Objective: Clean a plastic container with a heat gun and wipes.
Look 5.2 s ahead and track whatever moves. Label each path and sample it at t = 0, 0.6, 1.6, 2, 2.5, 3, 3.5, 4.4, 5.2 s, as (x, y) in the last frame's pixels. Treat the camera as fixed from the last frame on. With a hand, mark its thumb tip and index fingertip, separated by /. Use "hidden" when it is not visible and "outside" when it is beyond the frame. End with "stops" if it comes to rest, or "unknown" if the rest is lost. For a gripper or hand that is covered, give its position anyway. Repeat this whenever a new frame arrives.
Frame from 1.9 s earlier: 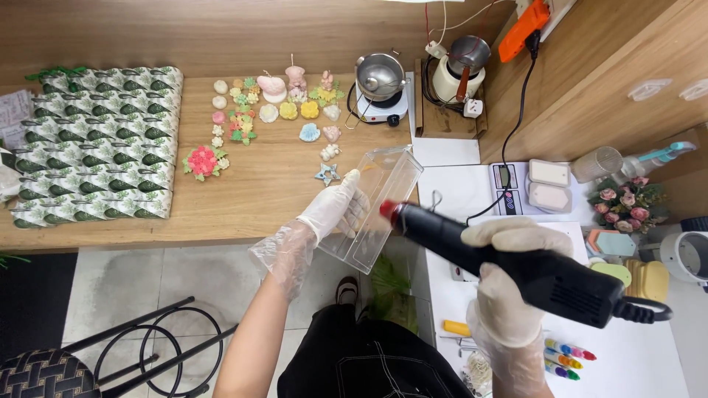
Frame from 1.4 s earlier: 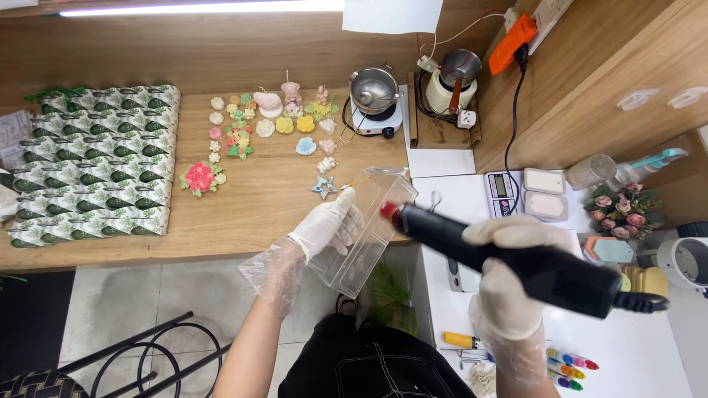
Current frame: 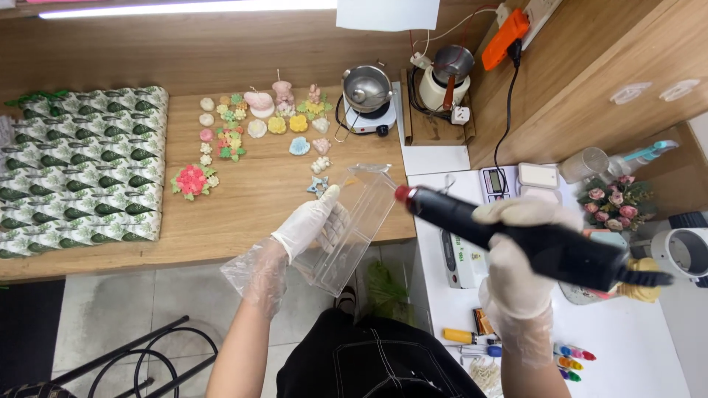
clear plastic container: (348, 228) (349, 212) (348, 204) (350, 202) (356, 209) (355, 209) (352, 215) (366, 158) (360, 171)
black heat gun with red nozzle: (514, 237) (491, 253) (464, 294) (465, 262) (472, 237) (465, 269) (459, 267) (436, 235) (448, 230)
left hand: (334, 190)/(342, 223) (329, 186)/(340, 217) (327, 181)/(341, 211) (324, 221)/(337, 246) (314, 243)/(326, 268) (335, 185)/(347, 218) (331, 185)/(345, 220) (367, 161)/(326, 165) (357, 157)/(314, 167)
right hand: (493, 238)/(521, 223) (472, 267)/(492, 249) (437, 323)/(450, 287) (446, 278)/(460, 253) (455, 245)/(477, 231) (434, 286)/(456, 256) (440, 287)/(458, 258) (406, 257)/(424, 217) (428, 245)/(443, 205)

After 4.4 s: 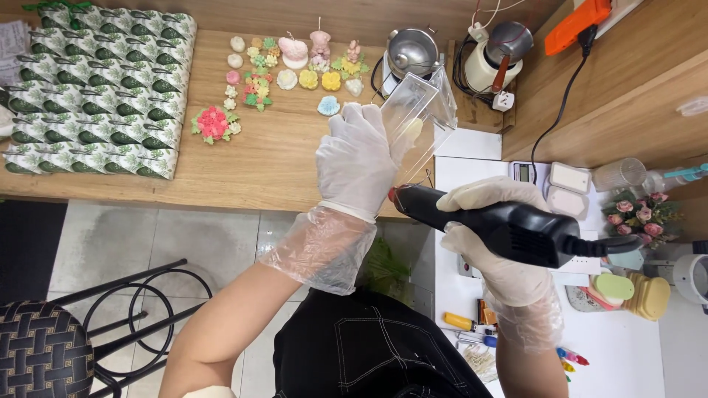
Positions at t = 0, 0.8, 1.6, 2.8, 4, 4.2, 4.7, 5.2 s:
clear plastic container: (412, 127) (401, 141) (368, 207) (347, 223) (356, 229) (368, 220) (437, 178) (404, 190)
black heat gun with red nozzle: (487, 221) (494, 218) (555, 274) (629, 238) (597, 251) (586, 252) stops
left hand: (412, 132)/(367, 128) (400, 125)/(352, 129) (365, 174)/(337, 188) (339, 191)/(314, 208) (349, 194)/(329, 212) (355, 188)/(336, 207) (405, 182)/(395, 169) (381, 166)/(361, 161)
right hand: (445, 238)/(476, 200) (467, 231)/(492, 190) (610, 238)/(586, 225) (636, 221)/(666, 205) (508, 275)/(548, 232) (538, 280)/(541, 264) (420, 241)/(424, 217) (435, 280)/(432, 269)

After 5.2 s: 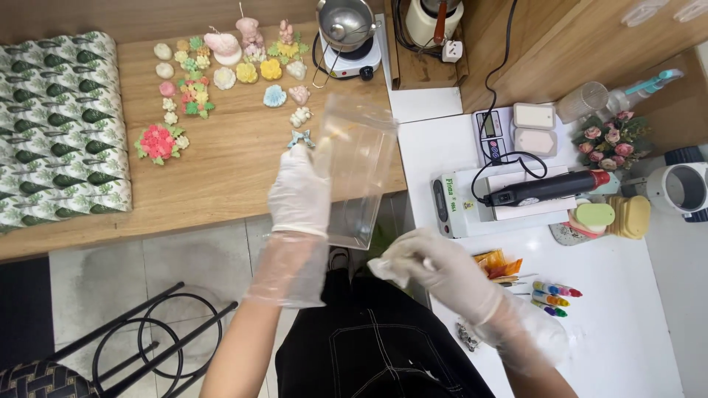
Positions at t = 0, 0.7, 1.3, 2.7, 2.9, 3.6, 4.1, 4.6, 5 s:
clear plastic container: (354, 175) (354, 200) (352, 201) (332, 201) (334, 204) (325, 186) (332, 193) (338, 206) (334, 204)
white wipe: (387, 270) (337, 251) (341, 216) (326, 241) (336, 211) (380, 266) (355, 259) (324, 257) (327, 209)
left hand: (323, 156)/(302, 155) (326, 179)/(347, 195) (326, 178)/(343, 196) (308, 170)/(330, 180) (308, 174)/(332, 191) (302, 151)/(327, 166) (306, 157)/(336, 177) (308, 170)/(334, 182) (304, 173)/(328, 185)
right hand: (400, 262)/(395, 251) (361, 271)/(346, 250) (373, 253)/(335, 233) (355, 257)/(319, 242) (371, 233)/(334, 223) (406, 272)/(380, 262) (370, 264)/(367, 239) (347, 254)/(335, 239) (344, 229)/(334, 211)

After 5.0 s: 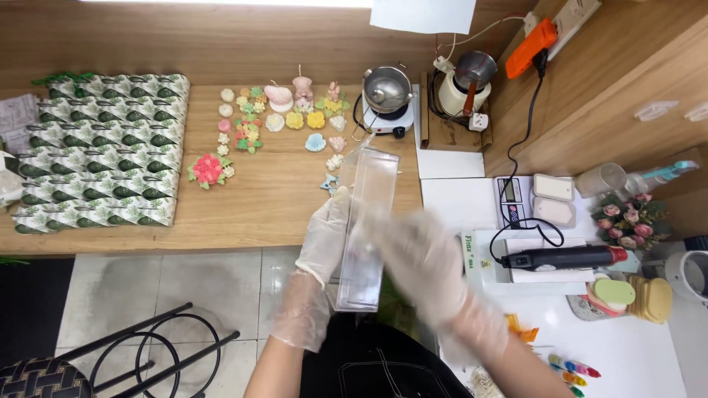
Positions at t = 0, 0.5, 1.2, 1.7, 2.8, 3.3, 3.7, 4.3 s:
clear plastic container: (365, 227) (358, 219) (366, 224) (372, 224) (388, 259) (393, 255) (362, 248) (372, 260)
white wipe: (365, 224) (355, 263) (411, 253) (395, 263) (398, 291) (402, 290) (414, 283) hidden
left hand: (343, 195)/(362, 210) (344, 193)/(362, 212) (330, 195)/(344, 207) (338, 203)/(334, 212) (374, 197)/(429, 234) (378, 191)/(439, 230) (367, 209)/(383, 217) (352, 201)/(391, 235)
right hand: (377, 245)/(372, 227) (373, 275)/(351, 266) (405, 242)/(415, 253) (390, 258)/(397, 266) (420, 267)/(402, 298) (424, 269)/(398, 292) (427, 275)/(415, 282) (521, 278)/(545, 241)

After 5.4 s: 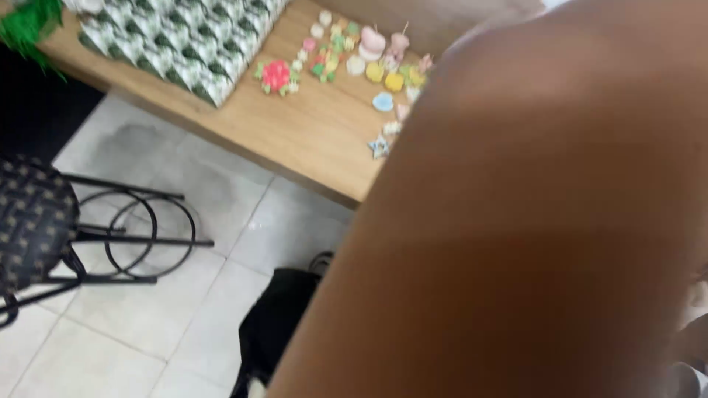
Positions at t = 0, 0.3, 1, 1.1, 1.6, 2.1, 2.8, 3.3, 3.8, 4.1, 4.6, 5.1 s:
clear plastic container: hidden hidden (428, 205) (430, 211) (432, 219) (433, 214) (423, 213) (413, 227) (421, 230) (422, 230) (431, 244) (424, 244)
black heat gun with red nozzle: hidden hidden (646, 282) (659, 290) (621, 270) (601, 270) (556, 248) (566, 319) (563, 319) (563, 319) (612, 354) outside
left hand: (478, 78)/(503, 108) (432, 119)/(462, 147) (405, 148)/(431, 188) (410, 149)/(434, 192) (433, 155)/(449, 210) (446, 145)/(462, 195) (435, 155)/(446, 204) (416, 164)/(420, 221) (426, 167)/(440, 215) (423, 165)/(446, 212) (423, 172)/(439, 229) (415, 176)/(437, 227)

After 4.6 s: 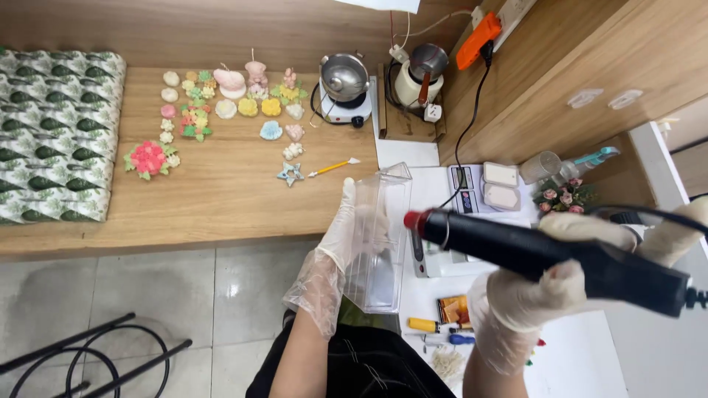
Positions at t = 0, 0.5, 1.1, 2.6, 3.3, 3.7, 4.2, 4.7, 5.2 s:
black heat gun with red nozzle: (548, 259) (557, 305) (557, 297) (506, 280) (501, 274) (500, 268) (492, 264) (498, 265) (499, 265)
left hand: (340, 179)/(380, 222) (336, 186)/(379, 221) (345, 182)/(385, 224) (345, 186)/(385, 216) (347, 187)/(384, 203) (347, 187)/(383, 203) (348, 189)/(383, 205) (344, 187)/(376, 227) (341, 185)/(365, 227)
right hand: (558, 262)/(634, 216) (569, 315)/(651, 253) (593, 306)/(615, 247) (497, 306)/(600, 216) (483, 286)/(589, 212) (478, 282)/(588, 209) (472, 271)/(579, 203) (475, 270)/(578, 194) (472, 269)/(571, 206)

